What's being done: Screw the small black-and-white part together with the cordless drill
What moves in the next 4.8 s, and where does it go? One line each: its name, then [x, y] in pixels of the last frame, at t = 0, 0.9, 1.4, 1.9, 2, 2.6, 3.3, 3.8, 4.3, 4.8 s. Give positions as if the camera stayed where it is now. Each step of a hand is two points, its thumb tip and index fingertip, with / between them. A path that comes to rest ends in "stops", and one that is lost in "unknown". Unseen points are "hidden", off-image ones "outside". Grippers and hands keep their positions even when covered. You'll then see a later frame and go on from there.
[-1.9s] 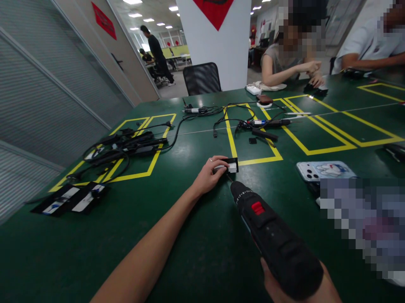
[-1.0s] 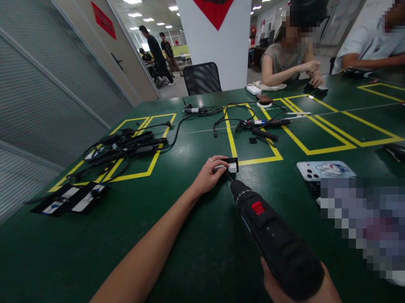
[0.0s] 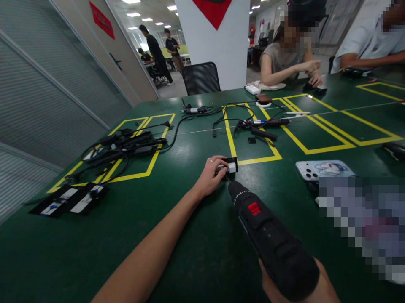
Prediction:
black and red cordless drill: [271, 237] [278, 232] [299, 236] [332, 243] [335, 244] [297, 219] [287, 217] [287, 218] [285, 219] [282, 222]
right hand: [269, 259]/[261, 222] [269, 262]/[269, 255] unknown

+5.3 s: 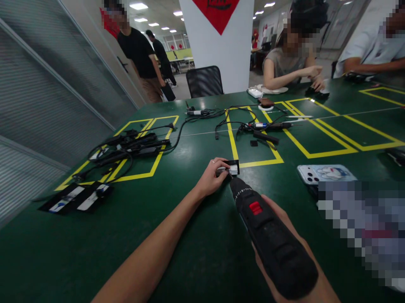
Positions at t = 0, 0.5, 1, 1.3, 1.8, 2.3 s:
right hand: [263, 233]/[263, 195] [260, 224]/[253, 196] [259, 227]/[255, 193] [259, 237]/[258, 194] [263, 245]/[257, 200] unknown

